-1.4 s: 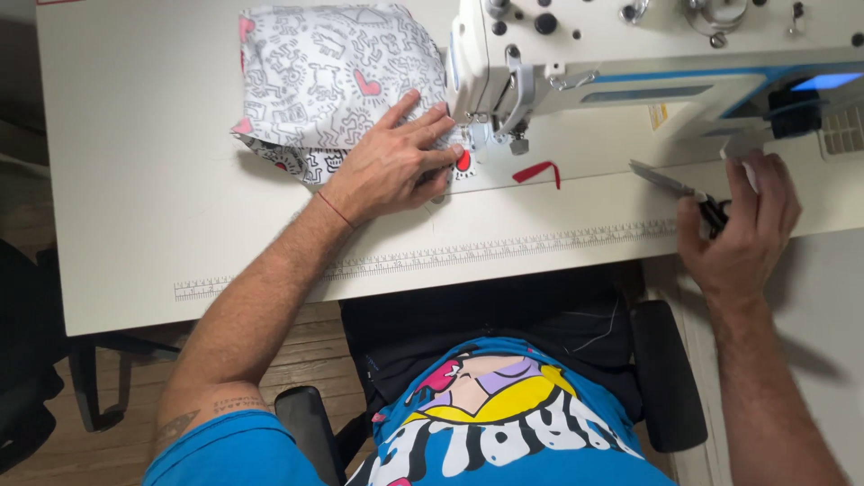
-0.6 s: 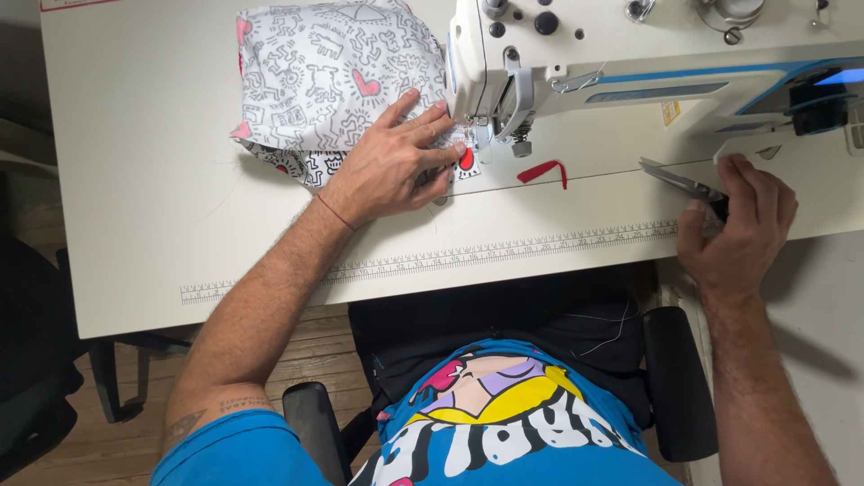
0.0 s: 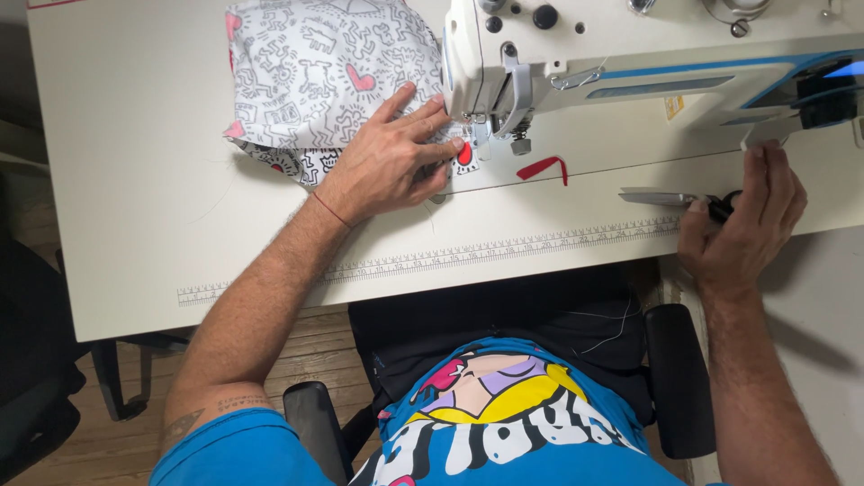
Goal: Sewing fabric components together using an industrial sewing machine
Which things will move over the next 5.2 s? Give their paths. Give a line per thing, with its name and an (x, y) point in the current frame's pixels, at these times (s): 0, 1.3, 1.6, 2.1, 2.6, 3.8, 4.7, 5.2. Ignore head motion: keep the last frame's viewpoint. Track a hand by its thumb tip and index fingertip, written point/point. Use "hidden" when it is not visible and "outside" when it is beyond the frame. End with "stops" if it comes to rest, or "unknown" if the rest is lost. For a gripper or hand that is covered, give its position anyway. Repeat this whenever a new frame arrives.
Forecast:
white patterned fabric piece with red hearts: (337, 84) (338, 94) (334, 97) (334, 100) (331, 103) (328, 109) (349, 119) (349, 113)
left hand: (443, 170)/(461, 151) (454, 161)/(464, 146) (455, 154)/(449, 140) (457, 159)/(448, 150) (445, 157)/(443, 150) (457, 156)/(443, 145) (466, 162)/(462, 157) (464, 158)/(462, 156)
right hand: (703, 198)/(754, 149) (709, 223)/(726, 176) (709, 217)/(724, 166) (723, 192)/(745, 160) (622, 193)/(621, 171) (452, 205)/(458, 165) (439, 220)/(465, 173) (439, 216)/(462, 171)

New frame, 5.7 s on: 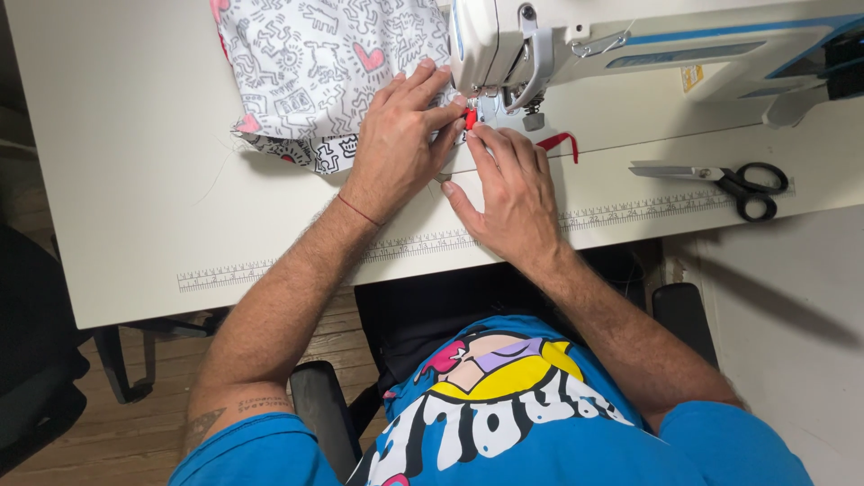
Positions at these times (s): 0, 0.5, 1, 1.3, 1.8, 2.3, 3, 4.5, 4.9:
right hand: (448, 183)/(471, 135) (690, 147)/(738, 114) (672, 152)/(720, 122) (669, 146)/(717, 114) (689, 143)/(734, 107) (699, 154)/(748, 120) (685, 133)/(727, 112) (703, 112)/(750, 86) (706, 143)/(750, 120)

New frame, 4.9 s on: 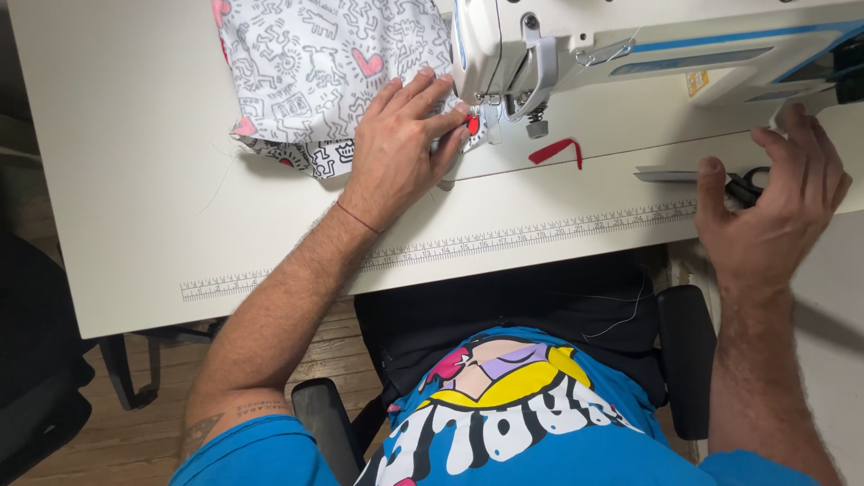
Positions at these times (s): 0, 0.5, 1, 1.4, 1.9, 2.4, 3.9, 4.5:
white patterned fabric piece with red hearts: (340, 78) (340, 84) (336, 82) (337, 86) (335, 86) (354, 79) (340, 63) (282, 99)
black-handled scissors: (724, 182) (724, 182) (724, 182) (724, 182) (724, 182) (724, 182) (724, 182) (705, 204)
left hand: (469, 130)/(467, 113) (470, 132)/(467, 119) (465, 131)/(462, 118) (467, 130)/(463, 117) (462, 133)/(459, 115) (470, 134)/(468, 114) (447, 84)/(449, 62) (410, 105)/(403, 83)
right hand: (708, 156)/(754, 134) (714, 177)/(737, 185) (692, 169)/(725, 178) (694, 169)/(727, 176) (694, 145)/(727, 147) (714, 173)/(745, 166) (735, 179)/(755, 176) (741, 212)/(740, 191)

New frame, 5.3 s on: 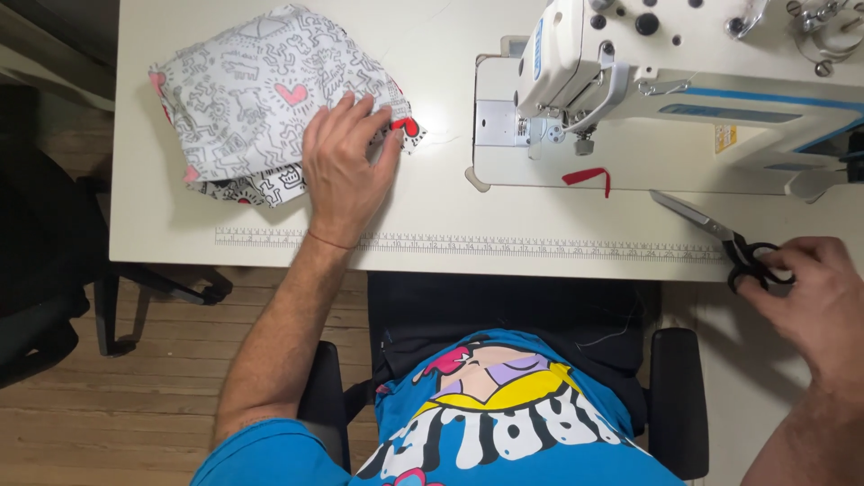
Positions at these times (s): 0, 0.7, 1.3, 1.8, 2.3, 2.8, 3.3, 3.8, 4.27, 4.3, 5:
white patterned fabric piece with red hearts: (270, 108) (276, 106) (421, 279) (505, 377) (565, 479) (578, 475) (577, 456) (589, 480) (547, 470) (544, 460) (288, 115)
black-handled scissors: (726, 238) (586, 282) (679, 239) (755, 381) stops
left hand: (399, 131)/(387, 111) (342, 111)/(360, 94) (395, 149)/(430, 148) (484, 243)/(461, 243) (530, 333)/(506, 349) (542, 338)/(547, 327) (574, 353)/(575, 328) (608, 411)/(607, 345) (565, 353)/(558, 318) (562, 350)/(551, 316) (420, 109)/(421, 105)
right hand: (748, 278)/(764, 256) (583, 320)/(596, 310) (684, 276)/(709, 253) (528, 250)/(524, 244) (552, 288)/(532, 285) (555, 282)/(598, 297) (589, 285)/(616, 282) (620, 307)/(618, 311) (573, 303)/(580, 293) (569, 298)/(578, 290) (639, 185)/(643, 176)

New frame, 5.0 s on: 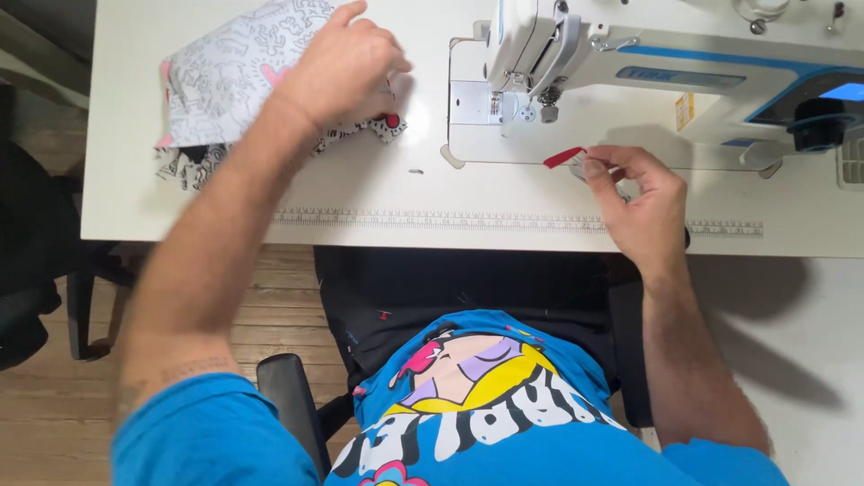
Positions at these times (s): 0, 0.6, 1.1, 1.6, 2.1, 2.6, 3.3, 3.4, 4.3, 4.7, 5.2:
thin white sewing thread: hidden (521, 126) (508, 140) (468, 141) (505, 101) (490, 120) (377, 256) (377, 255) (460, 169) (455, 151) (525, 260)
left hand: (387, 97)/(388, 93) (513, 101)/(514, 96) (486, 110)/(491, 113) (455, 167)/(448, 173) (499, 95)/(497, 99) (486, 110)/(485, 114) (364, 274)/(364, 271) (365, 277)/(367, 273) (440, 205)/(431, 207) (441, 180)/(430, 179) (522, 253)/(521, 241)
right hand: (588, 162)/(591, 154) (545, 164)/(544, 164) (546, 171)/(544, 166) (501, 105)/(479, 102) (501, 100)/(496, 121) (484, 121)/(479, 139) (364, 291)/(368, 304) (374, 298)/(370, 302) (494, 94)/(478, 106) (472, 99)/(456, 110) (530, 277)/(514, 288)

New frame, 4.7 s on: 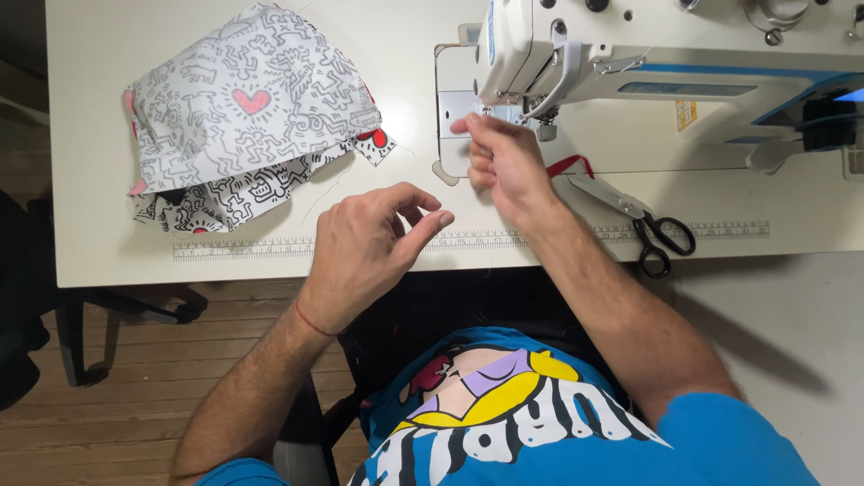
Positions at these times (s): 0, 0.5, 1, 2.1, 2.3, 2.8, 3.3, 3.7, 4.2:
black-handled scissors: (639, 213) (639, 213) (647, 225) (552, 296) (553, 295) (696, 234) (705, 203) stops
thin white sewing thread: (455, 175) (534, 285) (519, 228) (526, 229) (517, 213) (510, 209) (509, 189) (509, 197) (502, 193)
left hand: (445, 215)/(432, 211) (533, 281)/(530, 267) (512, 249)/(509, 239) (515, 234)/(515, 225) (510, 230)/(511, 223) (508, 223)/(507, 211) (506, 203)/(511, 199) (508, 208)/(513, 197) (504, 199)/(494, 185)
right hand: (469, 116)/(451, 127) (540, 300)/(524, 311) (670, 268)/(683, 244) (587, 312)/(562, 357) (576, 315)/(566, 356) (688, 277)/(712, 266) (634, 249)/(623, 233) (520, 196)/(506, 199) (512, 194)/(511, 195)

